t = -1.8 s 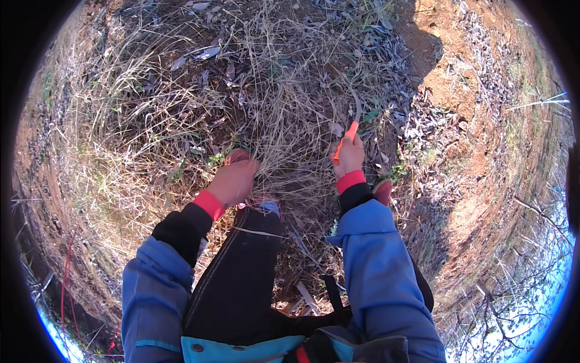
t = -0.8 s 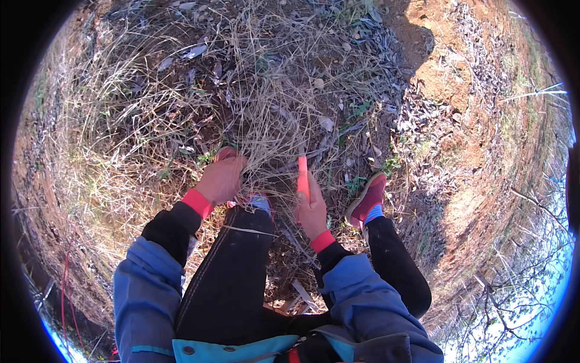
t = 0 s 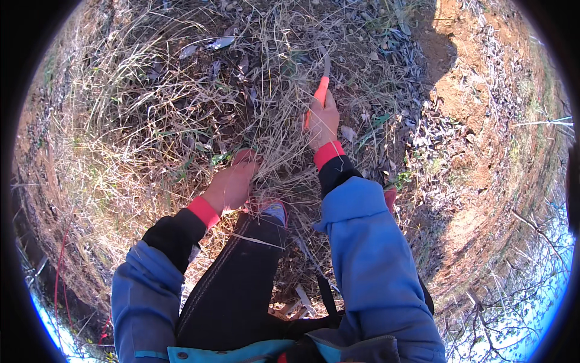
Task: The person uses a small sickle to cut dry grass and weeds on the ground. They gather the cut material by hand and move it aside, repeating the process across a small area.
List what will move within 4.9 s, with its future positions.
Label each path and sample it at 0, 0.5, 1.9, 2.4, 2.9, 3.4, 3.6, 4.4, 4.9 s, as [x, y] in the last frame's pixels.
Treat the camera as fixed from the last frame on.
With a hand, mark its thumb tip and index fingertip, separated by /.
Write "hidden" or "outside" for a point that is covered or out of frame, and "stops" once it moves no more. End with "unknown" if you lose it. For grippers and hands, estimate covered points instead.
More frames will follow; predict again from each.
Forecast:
small sickle with orange handle: [324, 81] [306, 145] [288, 130] [342, 145] [315, 106] [339, 125] [310, 93] [344, 94] [297, 166]
bunch of dry grass: [271, 152] [277, 141] [266, 119] [270, 109] [270, 112] [269, 125] [265, 128] [291, 140] [298, 139]
left hand: [247, 189]/[253, 170] [248, 166]/[259, 146] [251, 118]/[263, 95] [242, 117]/[249, 95] [239, 111]/[246, 97] [237, 123]/[236, 117] [240, 122]/[242, 115] [263, 137]/[279, 123] [270, 127]/[293, 110]
right hand: [314, 97]/[319, 89] [305, 185]/[319, 159] [287, 162]/[300, 134] [328, 186]/[339, 164] [307, 137]/[317, 117] [325, 165]/[333, 145] [307, 127]/[313, 110] [331, 130]/[336, 115] [293, 199]/[302, 173]

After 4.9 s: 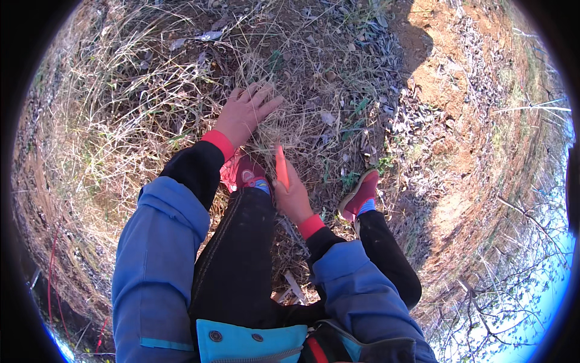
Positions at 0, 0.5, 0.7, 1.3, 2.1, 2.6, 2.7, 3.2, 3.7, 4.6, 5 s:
small sickle with orange handle: [279, 149] [294, 154] [303, 132] [294, 148] [294, 95] [279, 93] [280, 106] [347, 129] [313, 129] [316, 111] [329, 151]
bunch of dry grass: [279, 123] [271, 113] [270, 110] [270, 108] [259, 101] [256, 110] [254, 111] [287, 148] [291, 134] [283, 115] [287, 125]
left hand: [253, 112]/[275, 95] [242, 109]/[256, 82] [238, 107]/[247, 99] [244, 89]/[263, 76] [238, 90]/[240, 86] [235, 98]/[241, 91] [234, 100]/[240, 91] [259, 140]/[264, 133] [274, 121]/[292, 104] [261, 104]/[261, 103] [261, 109]/[267, 101]
right hand: [277, 181]/[285, 156] [289, 192]/[295, 173] [295, 171]/[305, 152] [306, 187]/[312, 161] [297, 131]/[305, 116] [288, 139]/[293, 124] [282, 143]/[287, 127] [328, 163]/[333, 159] [315, 167]/[320, 154] [322, 141]/[328, 130] [330, 181]/[336, 168]

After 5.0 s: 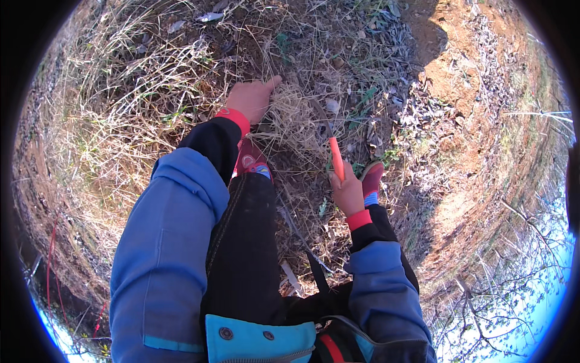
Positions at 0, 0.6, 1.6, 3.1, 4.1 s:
small sickle with orange handle: [333, 140] [324, 170] [344, 152] [373, 158] [384, 292]
bunch of dry grass: [290, 111] [287, 134] [297, 121] [163, 193] hidden
left hand: [263, 94]/[270, 86] [260, 120]/[259, 120] [274, 109]/[291, 91] [152, 216]/[149, 205] [28, 241]/[37, 234]
right hand: [333, 172]/[340, 158] [317, 197]/[323, 189] [326, 185]/[327, 182] [343, 200]/[340, 195] [351, 301]/[351, 297]

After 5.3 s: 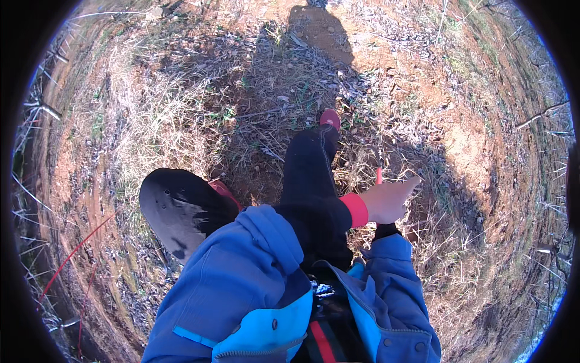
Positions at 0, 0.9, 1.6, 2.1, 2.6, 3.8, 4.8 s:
small sickle with orange handle: [379, 172] [341, 80] [279, 120] [239, 140] [268, 148] [252, 130] [209, 131]
left hand: [400, 208]/[412, 178] [249, 156]/[251, 140] [249, 227]/[248, 222] [209, 301]/[206, 295] [189, 206]/[190, 202] [194, 164]/[191, 153] [196, 166]/[194, 158]
right hand: [368, 192]/[372, 189] [332, 115]/[336, 120] [285, 142]/[287, 145] [248, 159]/[251, 161] [274, 167]/[279, 168] [258, 153]/[261, 151] [219, 144]/[223, 136]

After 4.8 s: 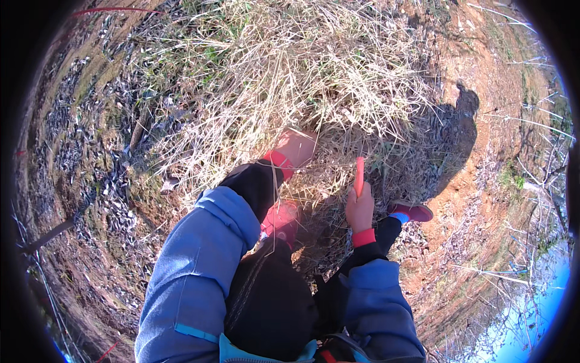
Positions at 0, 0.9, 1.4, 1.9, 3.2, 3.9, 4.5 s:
small sickle with orange handle: [360, 160] [346, 151] [343, 250] [334, 130] [337, 136] [327, 130] [329, 202]
bunch of dry grass: [304, 127] [275, 139] [255, 169] [289, 154] [262, 157] [281, 115] [282, 125]
left hand: [304, 151]/[311, 138] [276, 160]/[280, 151] [249, 195]/[253, 185] [295, 169]/[296, 167] [262, 174]/[264, 165] [273, 121]/[273, 118] [272, 131]/[274, 131]
right hand: [350, 189]/[358, 185] [338, 190]/[346, 191] [333, 269]/[340, 269] [331, 170]/[339, 168] [330, 174]/[337, 172] [321, 162]/[330, 159] [316, 226]/[325, 218]

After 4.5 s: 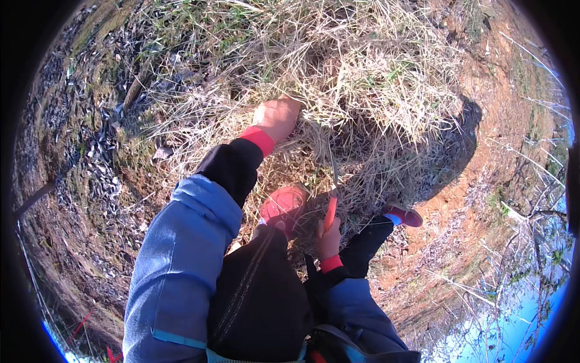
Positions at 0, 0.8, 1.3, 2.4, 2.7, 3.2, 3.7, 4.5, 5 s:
small sickle with orange handle: [333, 196] [335, 196] [353, 118] [375, 194] [388, 179] [357, 108] [349, 173] [315, 196] [353, 209]
bunch of dry grass: [301, 107] [281, 125] [256, 131] [319, 156] [322, 127] [302, 96] [305, 104] [282, 146] [202, 150]
left hand: [289, 112]/[291, 112] [267, 134]/[270, 133] [242, 139]/[250, 131] [303, 161]/[307, 153] [330, 133]/[337, 103] [290, 104]/[284, 104] [287, 106]/[288, 106] [266, 142]/[267, 141] [196, 166]/[193, 162]
right hand: [317, 219]/[326, 212] [321, 219]/[330, 216] [340, 153]/[349, 151] [358, 216]/[362, 216] [364, 204]/[368, 200] [352, 142]/[361, 139] [332, 195]/[342, 193] [307, 222]/[316, 216] [334, 238]/[341, 236]

